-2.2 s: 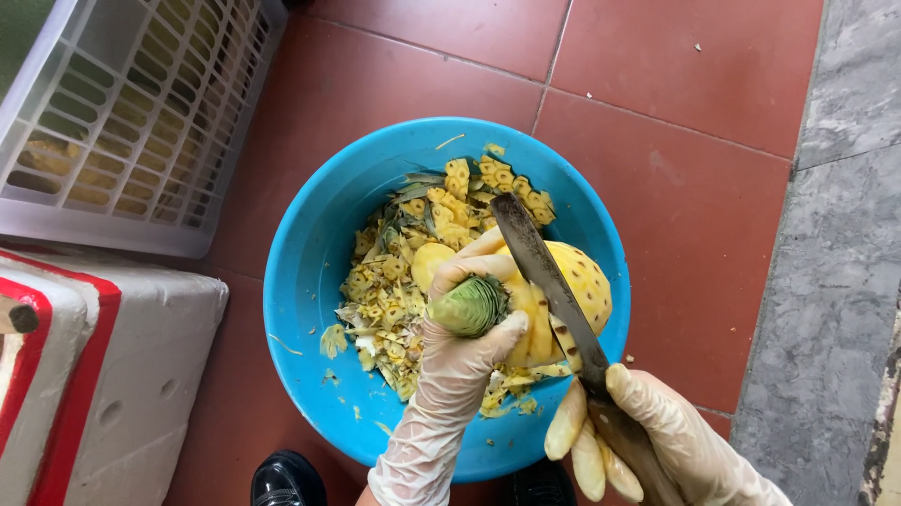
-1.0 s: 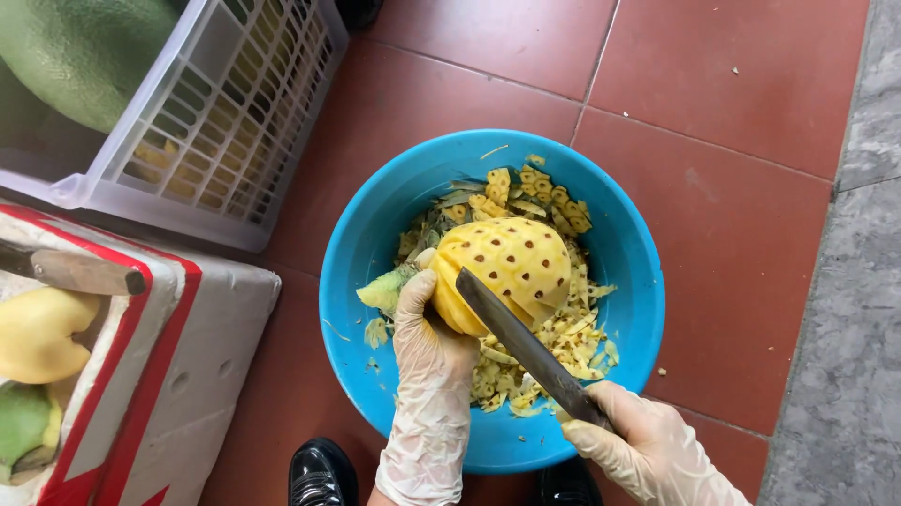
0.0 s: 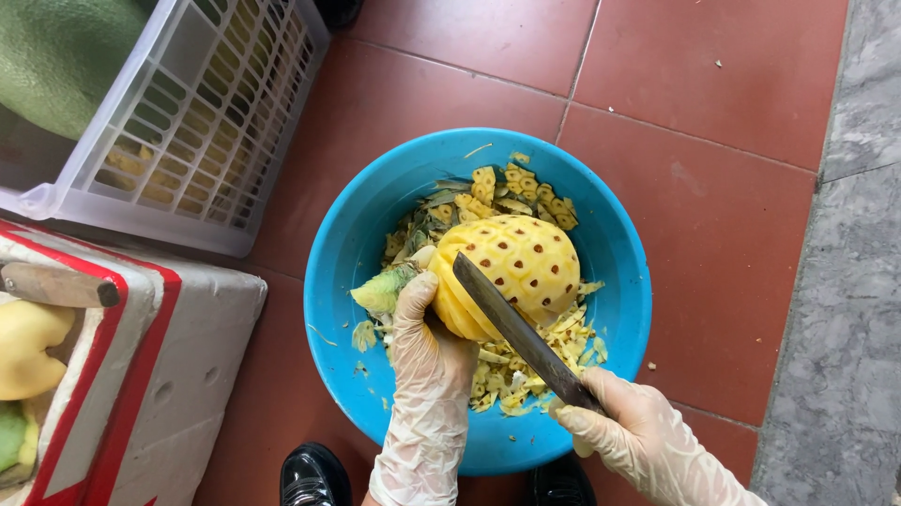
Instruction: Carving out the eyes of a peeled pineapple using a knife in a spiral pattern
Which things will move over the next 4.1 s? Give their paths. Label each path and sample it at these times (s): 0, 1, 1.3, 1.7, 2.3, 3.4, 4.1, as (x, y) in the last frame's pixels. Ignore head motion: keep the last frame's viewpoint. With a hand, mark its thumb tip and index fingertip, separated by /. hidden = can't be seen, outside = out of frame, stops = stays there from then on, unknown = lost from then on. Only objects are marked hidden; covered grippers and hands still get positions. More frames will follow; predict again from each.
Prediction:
peeled yellow pineapple: (501, 275) (535, 286) (530, 280) (521, 280) (529, 286) (537, 286) (516, 271)
long dark-bladed knife: (538, 353) (547, 329) (569, 352) (590, 350) (585, 342) (590, 336) (561, 356)
left hand: (428, 283)/(431, 264) (460, 294)/(474, 276) (474, 290)/(457, 262) (454, 280)/(455, 267) (462, 283)/(469, 270) (497, 309)/(480, 261) (475, 304)/(454, 259)
right hand: (563, 409)/(558, 410) (565, 379)/(552, 391) (604, 427)/(566, 429) (635, 390)/(583, 412) (627, 371)/(561, 433) (626, 371)/(564, 423) (595, 419)/(574, 431)

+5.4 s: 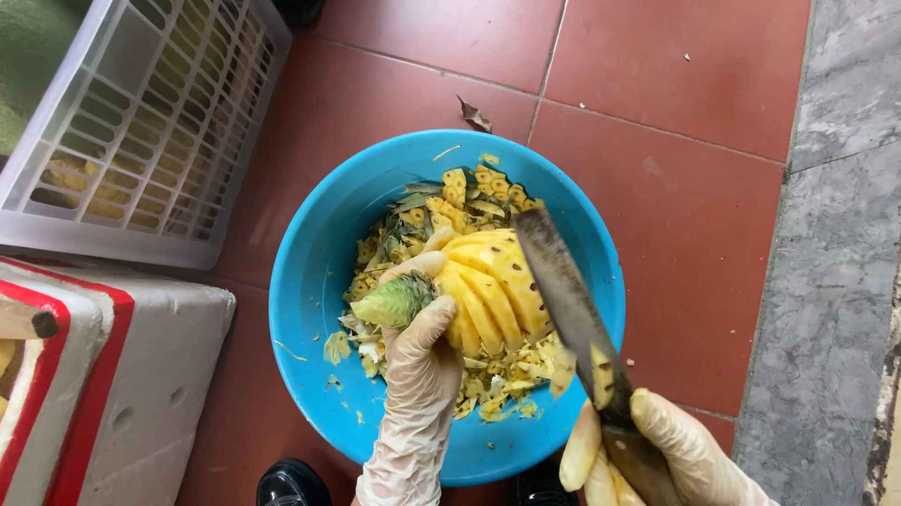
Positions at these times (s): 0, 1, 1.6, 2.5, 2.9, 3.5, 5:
peeled yellow pineapple: (493, 290) (477, 282) (481, 278) (473, 280) (470, 277) (470, 273) (491, 285)
long dark-bladed knife: (597, 363) (611, 361) (573, 380) (610, 361) (555, 369) (550, 366) (588, 363)
left hand: (450, 313)/(433, 266) (423, 291)/(416, 265) (412, 281)/(410, 267) (411, 286)/(411, 268) (399, 282)/(400, 269) (395, 280)/(396, 262) (423, 282)/(423, 269)
right hand: (647, 400)/(579, 454) (639, 405)/(588, 434) (609, 411)/(571, 444) (639, 405)/(585, 427) (579, 430)/(579, 426) (568, 426)/(571, 424) (624, 399)/(572, 451)

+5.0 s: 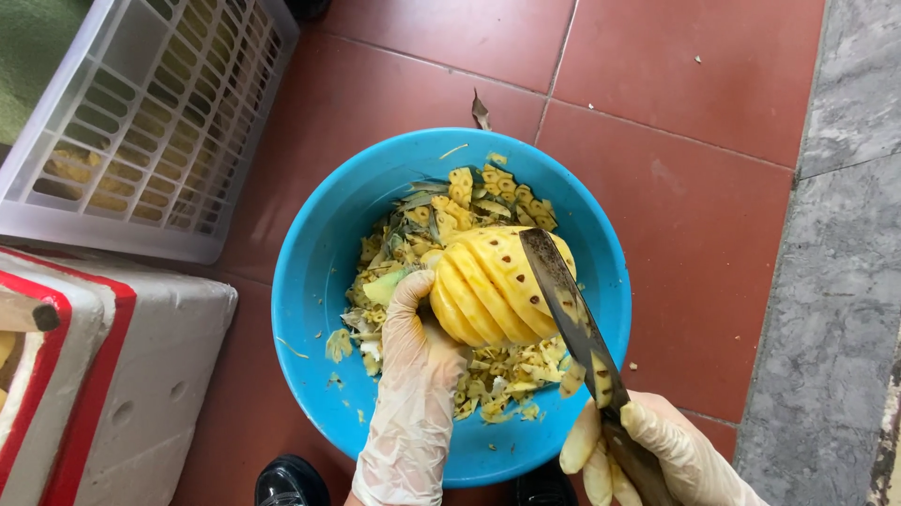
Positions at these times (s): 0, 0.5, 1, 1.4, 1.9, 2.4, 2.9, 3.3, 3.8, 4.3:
peeled yellow pineapple: (498, 284) (499, 286) (504, 290) (521, 293) (503, 279) (493, 280) (486, 280) (502, 287) (530, 300) (511, 292)
long dark-bladed knife: (595, 365) (592, 366) (588, 364) (584, 345) (568, 362) (551, 365) (553, 366) (547, 355) (556, 357) (600, 365)
left hand: (429, 280)/(430, 267) (429, 278)/(430, 267) (435, 282)/(436, 272) (449, 286)/(453, 268) (461, 294)/(436, 257) (421, 293)/(428, 275) (416, 294)/(422, 274) (428, 305)/(438, 287) (465, 331)/(459, 276) (441, 304)/(444, 266)
right hand: (632, 402)/(577, 453) (626, 402)/(575, 451) (617, 396)/(568, 443) (609, 363)/(561, 425) (593, 417)/(555, 435) (575, 434)/(575, 425) (577, 436)/(574, 433) (572, 417)/(571, 432) (570, 411)/(553, 422) (634, 420)/(574, 458)

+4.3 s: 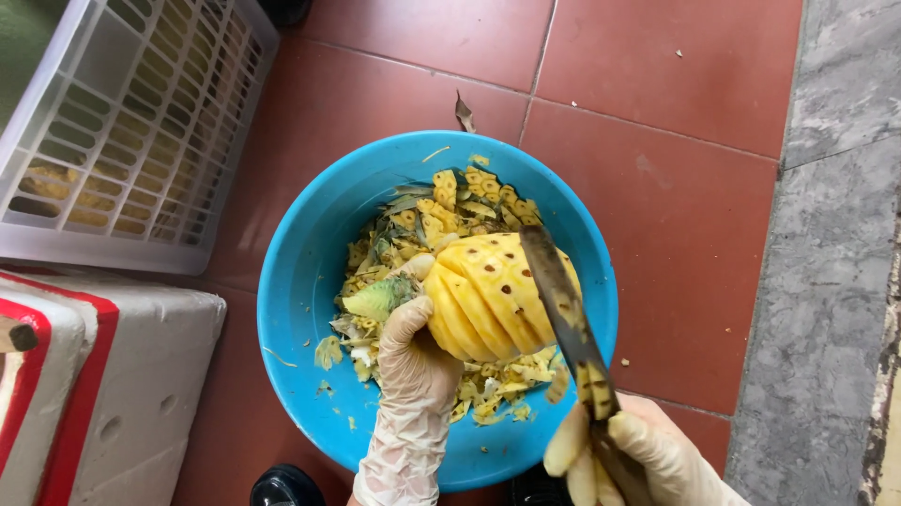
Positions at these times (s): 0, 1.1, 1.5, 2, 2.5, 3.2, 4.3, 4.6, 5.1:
peeled yellow pineapple: (497, 295) (514, 307) (522, 315) (495, 301) (483, 301) (504, 311) (515, 321) (496, 312) (458, 288)
long dark-bladed knife: (587, 365) (581, 362) (581, 345) (544, 413) (532, 389) (545, 373) (581, 368) (625, 374) (545, 405)
left hand: (426, 310)/(429, 271) (444, 329)/(440, 274) (478, 346)/(469, 287) (423, 329)/(426, 270) (424, 343)/(411, 288) (457, 359)/(448, 299) (469, 360)/(471, 304) (436, 341)/(431, 288) (390, 296)/(394, 273)
right hand: (621, 420)/(564, 459) (615, 408)/(563, 459) (613, 379)/(553, 446) (583, 485)/(575, 456) (566, 468)/(561, 454) (572, 445)/(548, 453) (625, 416)/(571, 392) (658, 442)/(605, 468) (572, 472)/(577, 443)

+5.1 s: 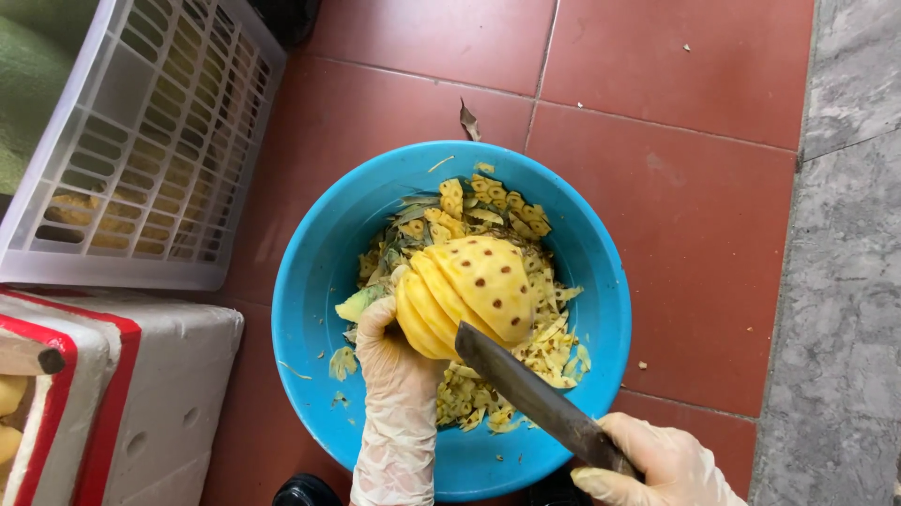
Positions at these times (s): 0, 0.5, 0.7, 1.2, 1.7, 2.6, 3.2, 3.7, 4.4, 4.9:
peeled yellow pineapple: (462, 297) (471, 298) (473, 301) (479, 303) (504, 300) (502, 316) (506, 320) (503, 316) (485, 301) (464, 291)
long dark-bladed knife: (553, 412) (569, 382) (569, 382) (561, 371) (573, 394) (618, 382) (615, 379) (602, 368) (610, 366) (562, 373)
left hand: (394, 307)/(397, 284) (404, 296)/(411, 284) (408, 295)/(415, 282) (411, 293)/(415, 284) (438, 292)/(442, 283) (436, 294)/(442, 288) (440, 298)/(450, 292) (438, 295)/(445, 286) (418, 302)/(416, 292) (391, 305)/(396, 290)
right hand: (582, 479)/(588, 450) (595, 442)/(597, 417) (599, 443)/(600, 425) (587, 433)/(589, 430) (598, 456)/(588, 425) (664, 425)/(620, 473) (660, 424)/(617, 466) (634, 402)/(595, 450) (621, 410)/(598, 428) (584, 434)/(587, 423)

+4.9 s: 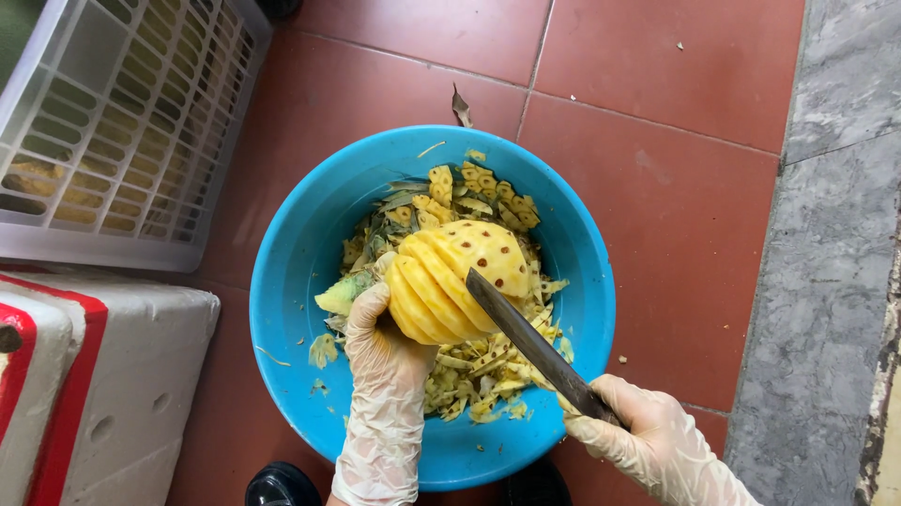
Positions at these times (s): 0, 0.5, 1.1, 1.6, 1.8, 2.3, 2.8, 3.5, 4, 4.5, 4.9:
peeled yellow pineapple: (456, 281) (462, 285) (469, 286) (472, 288) (472, 290) (483, 299) (488, 299) (488, 310) (492, 304) (502, 324) (505, 321)
long dark-bladed knife: (552, 365) (545, 367) (572, 357) (582, 359) (582, 359) (579, 351) (618, 333) (601, 377) (617, 381) (599, 289) (618, 259)
left hand: (381, 293)/(386, 278) (388, 300)/(398, 273) (395, 297)/(401, 263) (397, 295)/(398, 285) (398, 296)/(403, 283) (411, 301)/(423, 281) (420, 299)/(423, 274) (419, 289)/(424, 280) (422, 294)/(428, 276) (430, 349)/(424, 271) (428, 332)/(435, 265)
right hand: (572, 427)/(575, 416) (563, 431)/(567, 428) (602, 413)/(554, 441) (622, 391)/(573, 441) (620, 392)/(568, 453) (619, 382)/(570, 440) (665, 373)/(600, 405) (639, 423)/(599, 480) (666, 428)/(591, 414) (606, 327)/(571, 337) (606, 317)/(569, 309)

